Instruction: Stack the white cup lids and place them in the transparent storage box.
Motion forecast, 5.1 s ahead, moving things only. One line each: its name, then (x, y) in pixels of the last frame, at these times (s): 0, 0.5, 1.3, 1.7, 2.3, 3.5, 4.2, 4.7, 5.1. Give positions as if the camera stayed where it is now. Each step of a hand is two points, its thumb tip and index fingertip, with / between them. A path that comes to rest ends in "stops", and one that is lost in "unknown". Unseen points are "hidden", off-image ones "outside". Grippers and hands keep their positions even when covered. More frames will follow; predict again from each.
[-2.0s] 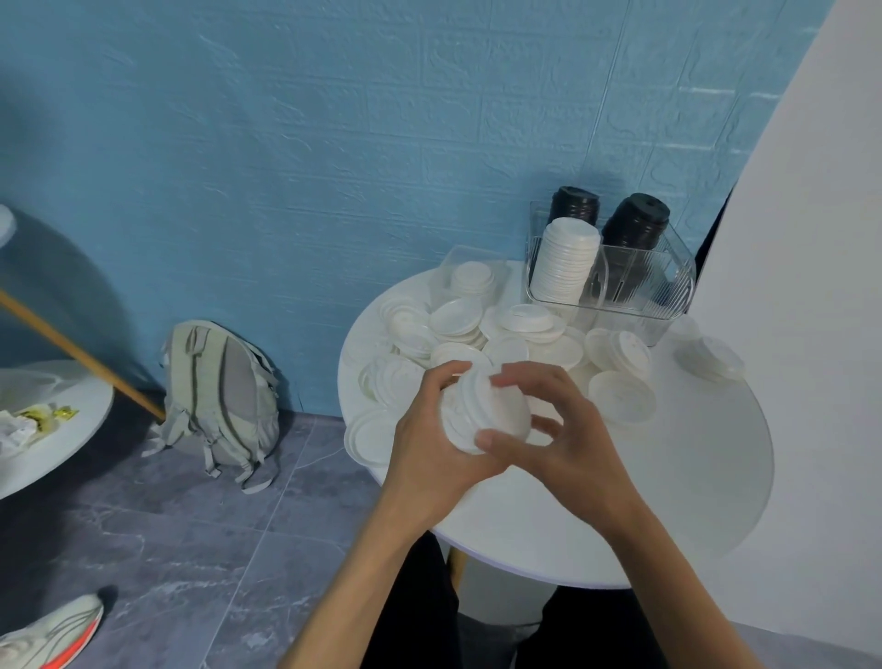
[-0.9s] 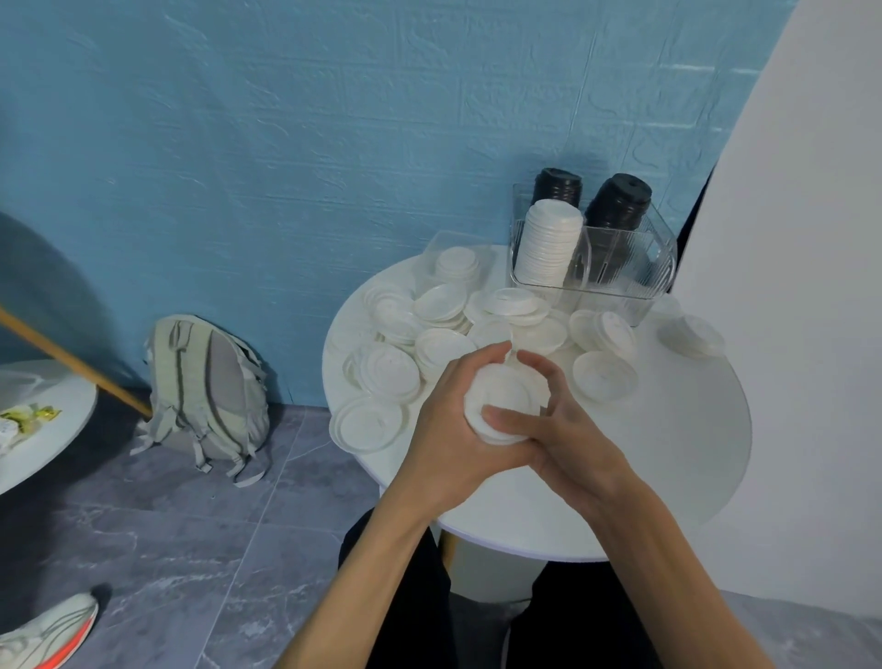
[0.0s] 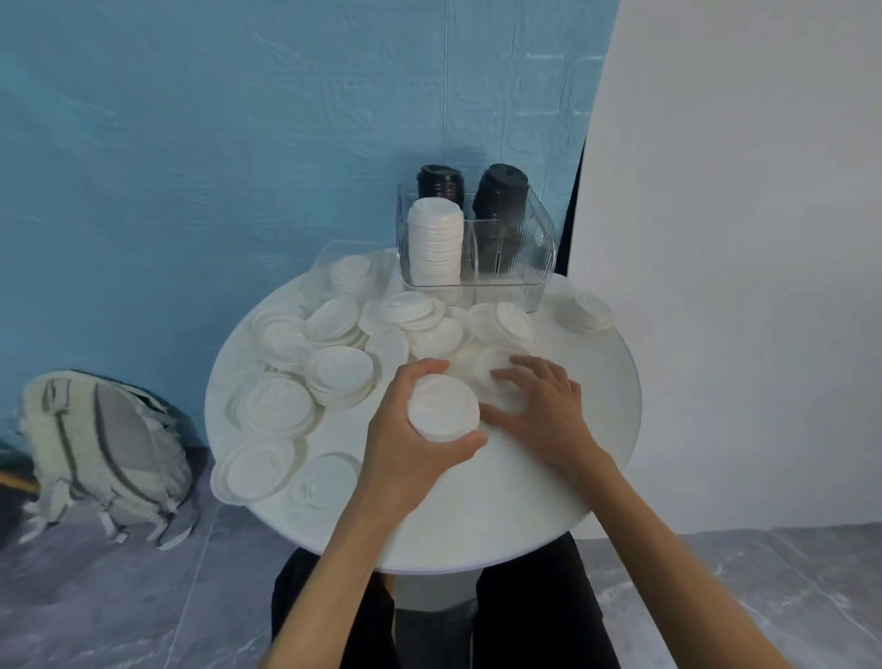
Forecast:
white cup lid: (496, 370) (502, 363) (447, 408) hidden hidden hidden hidden hidden hidden
white cup lid: (514, 323) (514, 323) (514, 323) (514, 323) (515, 323) (444, 397) hidden hidden hidden
white cup lid: (482, 321) (482, 321) (482, 321) (482, 321) (482, 321) (482, 321) (482, 321) (493, 323) (499, 327)
left hand: (485, 443)/(448, 370) (477, 444)/(438, 372) (497, 462)/(452, 368) (493, 453)/(454, 380) (489, 434)/(450, 368) (484, 439)/(439, 361) (487, 445)/(453, 381) (483, 425)/(442, 365) (480, 425)/(440, 365)
right hand: (474, 406)/(491, 372) (513, 352)/(506, 368) (443, 398)/(443, 388) (442, 407)/(445, 390) (491, 333)/(520, 313) (439, 436)/(435, 368) (448, 411)/(446, 385) (475, 345)/(495, 303) (495, 329)/(497, 316)

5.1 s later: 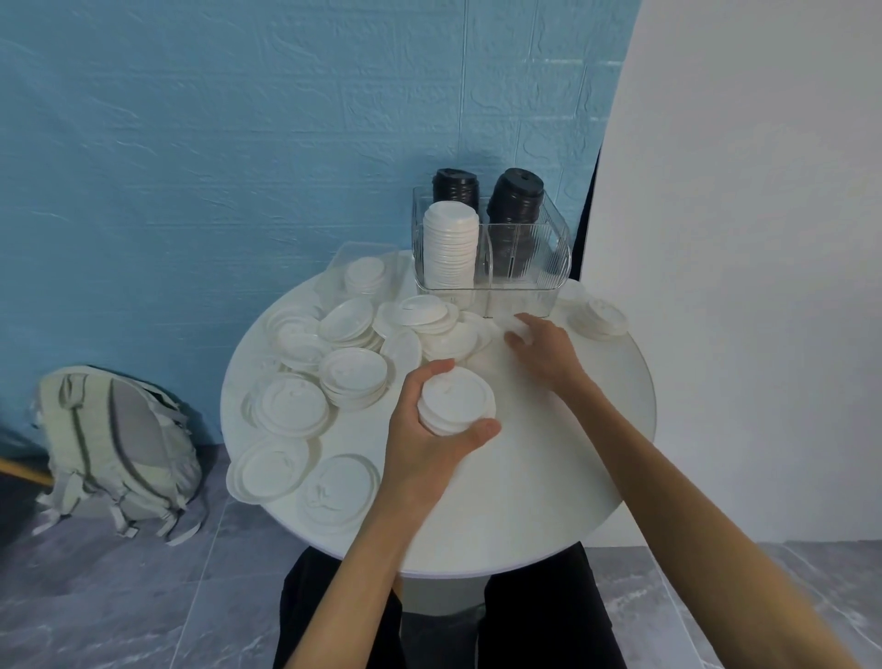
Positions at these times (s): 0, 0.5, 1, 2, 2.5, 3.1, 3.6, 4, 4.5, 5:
stack of white cup lids: (456, 400) (451, 410) (461, 413) (535, 365) (534, 360) (529, 363) (498, 366) (486, 384) (493, 386) (510, 390)
white cup lid: (513, 331) (482, 381) (463, 405) hidden hidden hidden hidden hidden hidden hidden
white cup lid: (602, 319) (602, 319) (602, 319) (602, 319) (599, 309) (597, 327) (530, 332) (502, 369) hidden hidden
left hand: (495, 430)/(456, 369) (501, 446)/(453, 358) (502, 436)/(468, 374) (578, 386)/(536, 332) (575, 385)/(535, 332) (568, 385)/(530, 332) (552, 387)/(507, 329) (535, 422)/(486, 336) (538, 416)/(493, 352) (560, 421)/(508, 358)
right hand: (509, 333)/(510, 320) (484, 371)/(482, 355) (471, 393)/(460, 379) (599, 299)/(624, 280) (573, 317)/(598, 294) (572, 338)/(595, 307) (498, 363)/(511, 295) (471, 408)/(479, 337) (487, 373)/(482, 342) (503, 386)/(497, 352)

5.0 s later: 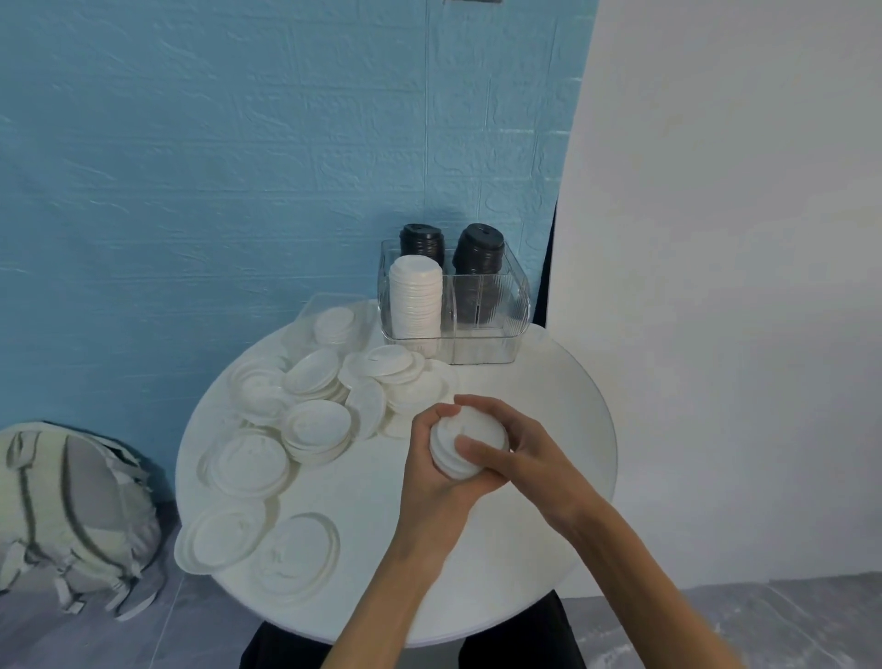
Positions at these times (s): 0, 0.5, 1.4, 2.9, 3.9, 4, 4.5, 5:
stack of white cup lids: (467, 443) (464, 424) (464, 427) (467, 435) (403, 418) (366, 412) (228, 460) (194, 478)
white cup lid: (533, 335) (546, 336) (575, 326) hidden hidden hidden hidden hidden
white cup lid: (295, 553) (295, 553) (295, 553) (295, 553) hidden hidden (292, 554) (332, 492)
left hand: (516, 473)/(466, 410) (503, 456)/(461, 396) (504, 459)/(460, 399) (507, 439)/(470, 392) (449, 437)/(406, 369) (406, 434)/(365, 364) (273, 478)/(237, 405) (245, 495)/(205, 421)
right hand: (458, 440)/(454, 405) (545, 345)/(551, 310) (558, 330)/(582, 311) (466, 411)/(453, 377) (429, 388)/(413, 361) (392, 411)/(398, 367) (262, 621)/(274, 483) (300, 543)/(308, 467)

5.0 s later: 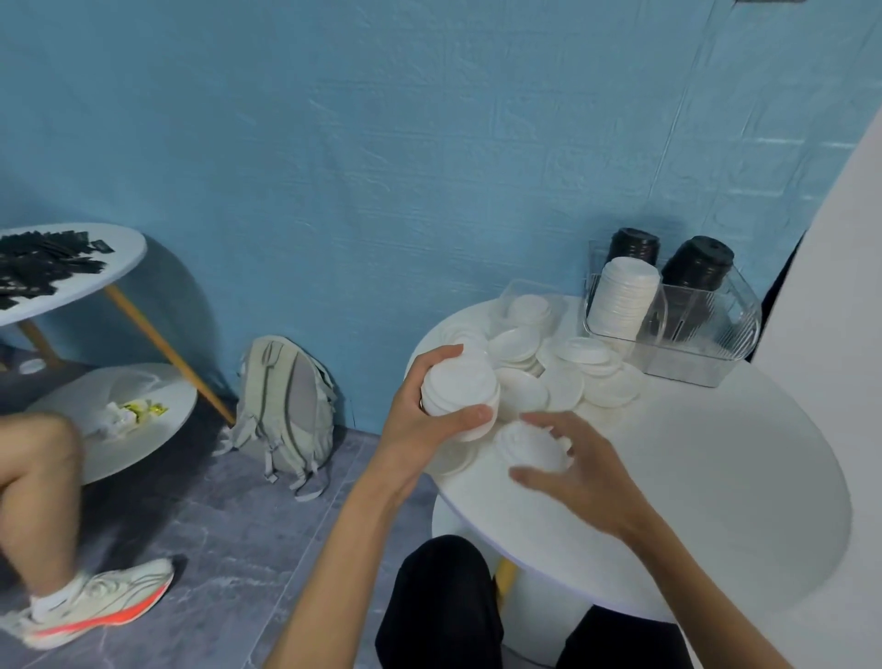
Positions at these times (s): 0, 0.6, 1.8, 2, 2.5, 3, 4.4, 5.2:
stack of white cup lids: (460, 395) (476, 426) (372, 439) (376, 442) (384, 439) (426, 439) (407, 436) (401, 437)
white cup lid: (532, 448) (478, 412) hidden hidden hidden hidden hidden hidden
white cup lid: (449, 458) hidden (450, 442) (443, 462) (455, 464) (501, 407) hidden hidden
left hand: (499, 418)/(470, 355) (514, 466)/(470, 366) (405, 462)/(375, 406) (406, 467)/(380, 412) (416, 466)/(388, 409) (457, 475)/(434, 413) (437, 460)/(408, 404) (430, 461)/(402, 407)
right hand: (509, 477)/(521, 419) (461, 449)/(461, 380) (422, 455)/(433, 413) (410, 495)/(419, 442) (444, 487)/(446, 470) (514, 403)/(520, 393) (465, 404)/(456, 363) (443, 431)/(448, 376)

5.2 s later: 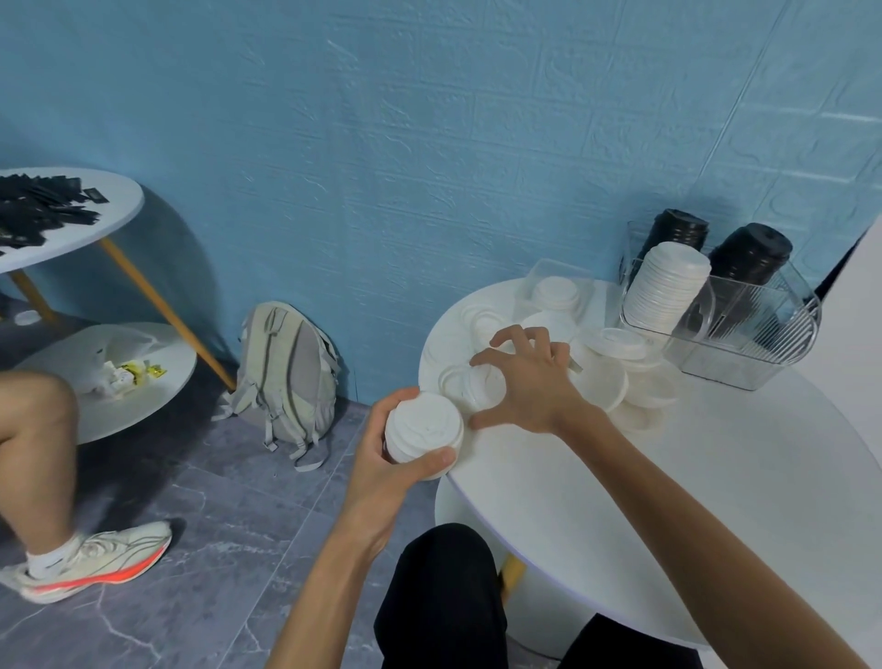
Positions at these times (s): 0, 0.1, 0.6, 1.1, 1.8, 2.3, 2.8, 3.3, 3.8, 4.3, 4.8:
stack of white cup lids: (423, 432) (423, 432) (442, 425) (458, 434) (419, 424) (415, 424) (421, 425) (475, 430) (522, 424) (576, 436) (661, 448)
white cup lid: (481, 388) (485, 389) (490, 382) (465, 416) hidden hidden hidden hidden hidden hidden hidden
white cup lid: hidden hidden hidden hidden (488, 380) (488, 394) (497, 383) (484, 414) hidden hidden hidden
left hand: (456, 461)/(426, 398) (458, 463)/(428, 398) (481, 456)/(445, 378) (501, 473)/(454, 375) (456, 457)/(412, 388) (450, 459)/(408, 389) (458, 460)/(415, 388) (521, 472)/(470, 371) (516, 393)/(516, 371) (570, 415)/(573, 389) (650, 421)/(652, 390)
right hand: (464, 423)/(470, 362) (467, 423)/(474, 363) (461, 427)/(463, 351) (426, 444)/(436, 387) (457, 374)/(479, 327) (468, 425)/(480, 364) (469, 419)/(483, 353) (453, 454)/(458, 378) (550, 386)/(522, 373) (607, 408)/(583, 390) (709, 423)/(678, 398)

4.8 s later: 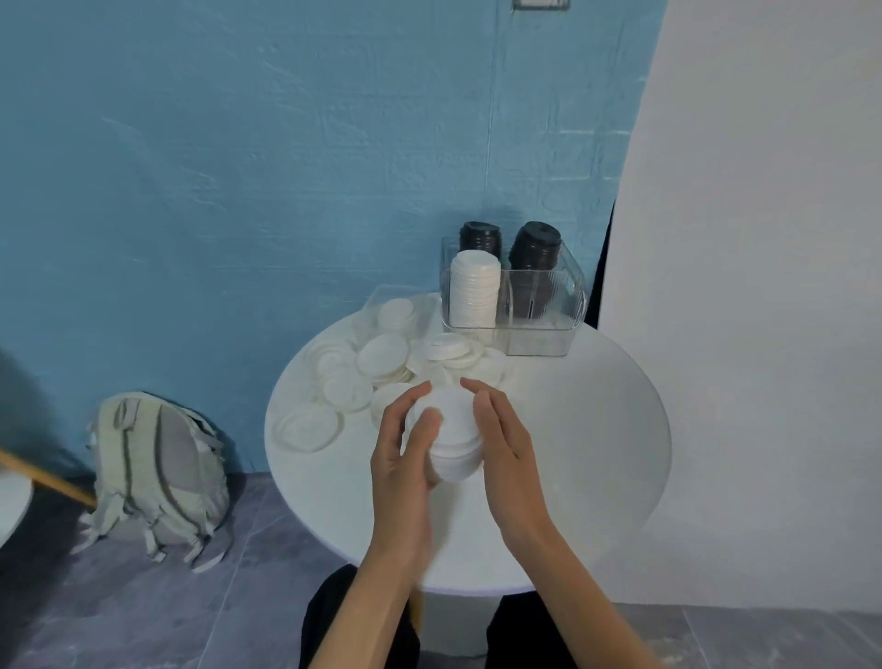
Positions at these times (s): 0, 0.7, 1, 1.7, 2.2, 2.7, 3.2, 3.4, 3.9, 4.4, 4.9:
stack of white cup lids: (449, 430) (524, 235) (552, 100) (546, 241) (548, 278) (541, 302) (535, 311) (535, 312) (537, 305) stops
left hand: (435, 411)/(432, 384) (516, 191)/(500, 212) (543, 39)/(530, 75) (536, 204)/(530, 212) (538, 262)/(530, 256) (535, 283)/(526, 277) (547, 286)/(527, 293) (543, 285)/(522, 287) (541, 280)/(521, 286) (557, 192)/(541, 215) (524, 180)/(520, 181)
right hand: (478, 398)/(456, 384) (554, 213)/(546, 201) (586, 62)/(581, 47) (565, 211)/(565, 213) (570, 246)/(568, 251) (559, 280)/(559, 280) (547, 293)/(556, 289) (543, 300)/(549, 297) (559, 279)/(558, 291) (577, 226)/(579, 237) (539, 177)/(542, 178)

